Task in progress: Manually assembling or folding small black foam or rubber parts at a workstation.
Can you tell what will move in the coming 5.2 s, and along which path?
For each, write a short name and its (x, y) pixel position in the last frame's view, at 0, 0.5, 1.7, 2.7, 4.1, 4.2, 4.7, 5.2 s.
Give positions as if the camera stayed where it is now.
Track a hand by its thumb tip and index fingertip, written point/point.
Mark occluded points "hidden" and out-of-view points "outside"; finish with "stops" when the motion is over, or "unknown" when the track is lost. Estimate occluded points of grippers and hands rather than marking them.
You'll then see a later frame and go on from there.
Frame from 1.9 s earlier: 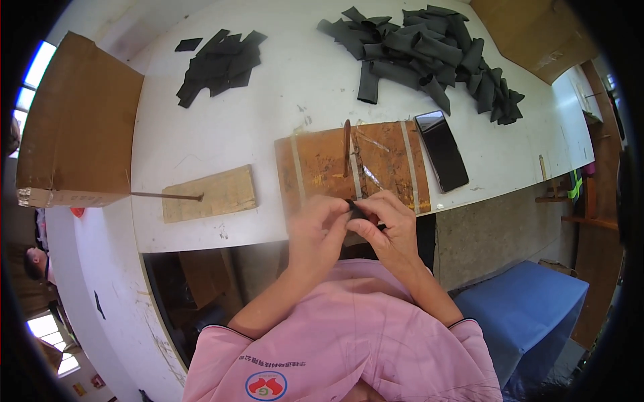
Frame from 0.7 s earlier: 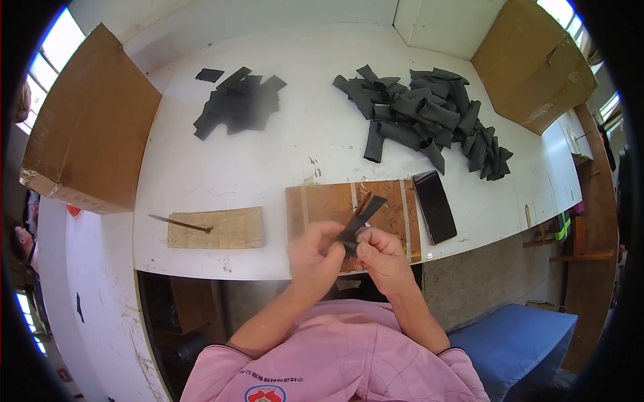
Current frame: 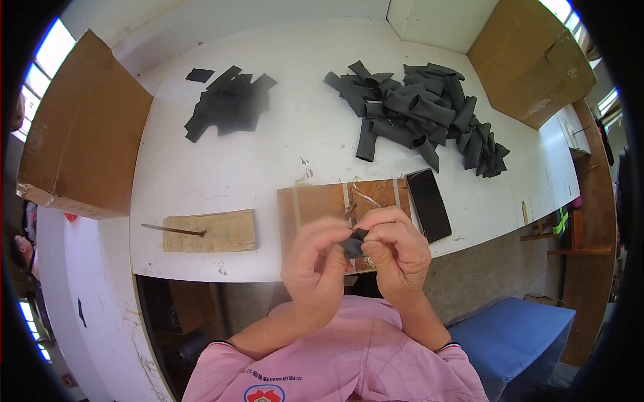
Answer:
black fabric sleeve: (353, 243) (339, 216) (362, 217) (362, 215) (372, 163) (427, 87) hidden hidden
pile of flat black fabric pieces: (230, 106) (230, 106) (230, 106) (230, 106) (230, 106) (230, 106) (229, 110) (255, 143)
left hand: (341, 248)/(346, 229) (315, 198)/(342, 171) (348, 218)/(352, 204) (360, 219)/(363, 207) (316, 187)/(320, 184) (310, 177)/(310, 171) (257, 98)/(229, 84) (279, 120)/(257, 117)
right hand: (366, 241)/(368, 239) (362, 190)/(364, 208) (358, 204)/(361, 206) (349, 225)/(348, 216) (373, 188)/(379, 195) (397, 107)/(391, 127) (357, 161)/(367, 150) (357, 161)/(367, 153)

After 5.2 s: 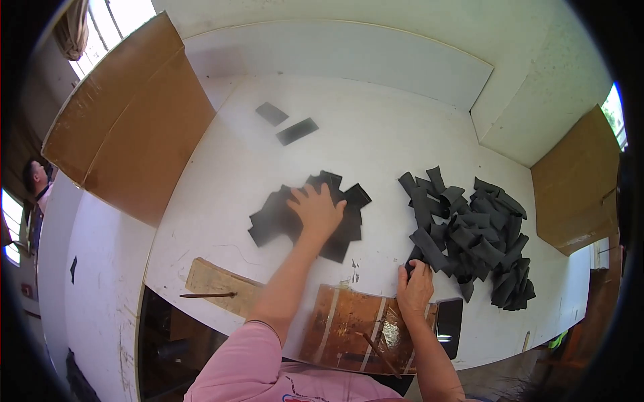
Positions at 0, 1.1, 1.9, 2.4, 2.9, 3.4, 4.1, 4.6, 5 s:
pile of flat black fabric pieces: (310, 216) (317, 255) stops
black fabric sleeve: (297, 131) (318, 162) (343, 369) (358, 381) (357, 386) (360, 401) outside outside outside
black fabric sleeve: (272, 114) (281, 165) (290, 220) stops
left hand: (340, 201)/(320, 189) (306, 169)/(306, 170) (335, 359)/(342, 344) (349, 377)/(351, 369) (347, 381)/(353, 376) (357, 383)/(359, 374) (349, 393)/(353, 390) (342, 396)/(345, 393) outside/(340, 400)
right hand: (401, 270)/(413, 264) (396, 269)/(405, 268) (422, 322)/(415, 321) (356, 377)/(361, 375) (361, 381)/(362, 380) (366, 387)/(368, 384) (360, 395)/(363, 390) (354, 400)/(357, 395) outside/(352, 400)

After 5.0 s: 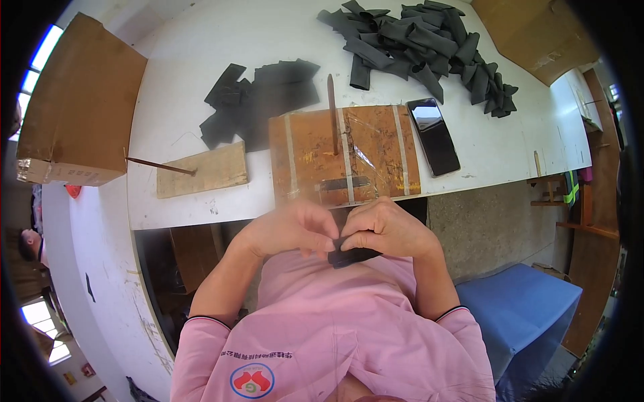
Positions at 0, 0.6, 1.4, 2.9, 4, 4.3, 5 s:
black fabric sleeve: (351, 252) (332, 190) (327, 163) (347, 85) (339, 102) (344, 117) (341, 120)
left hand: (333, 251)/(334, 244) (331, 212)/(331, 206) (313, 189)/(312, 173) (311, 89)/(318, 69) (326, 108)/(329, 101) (333, 123)/(335, 110) (353, 118)/(356, 105)
right hand: (349, 248)/(350, 242) (339, 213)/(342, 198) (340, 192)/(338, 204) (345, 84)/(342, 98) (349, 121)/(356, 104) (343, 137)/(349, 126) (347, 139)/(344, 120)

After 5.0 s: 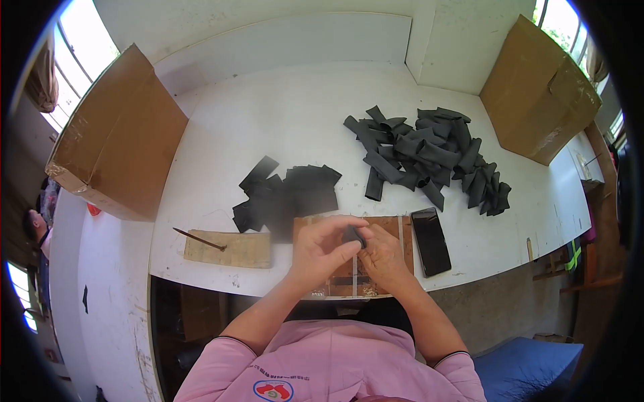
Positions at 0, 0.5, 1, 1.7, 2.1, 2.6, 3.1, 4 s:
black fabric sleeve: (353, 236) (356, 236) (343, 236) (338, 233) (399, 172) hidden hidden hidden
black fabric sleeve: (259, 174) (259, 174) (259, 174) (259, 174) (259, 174) (243, 148) (361, 274) (379, 277)
left hand: (362, 242)/(365, 232) (356, 234)/(362, 223) (328, 228)/(334, 223) (336, 230)/(339, 221) (301, 196)/(301, 188) (243, 160)/(239, 161) (337, 288)/(341, 268) (345, 301)/(346, 292)
right hand: (356, 247)/(356, 231) (351, 247)/(354, 229) (347, 247)/(357, 246) (348, 247)/(359, 246) (372, 210)/(380, 209) (373, 268)/(369, 265) (369, 271)/(361, 263) (387, 273)/(382, 268)

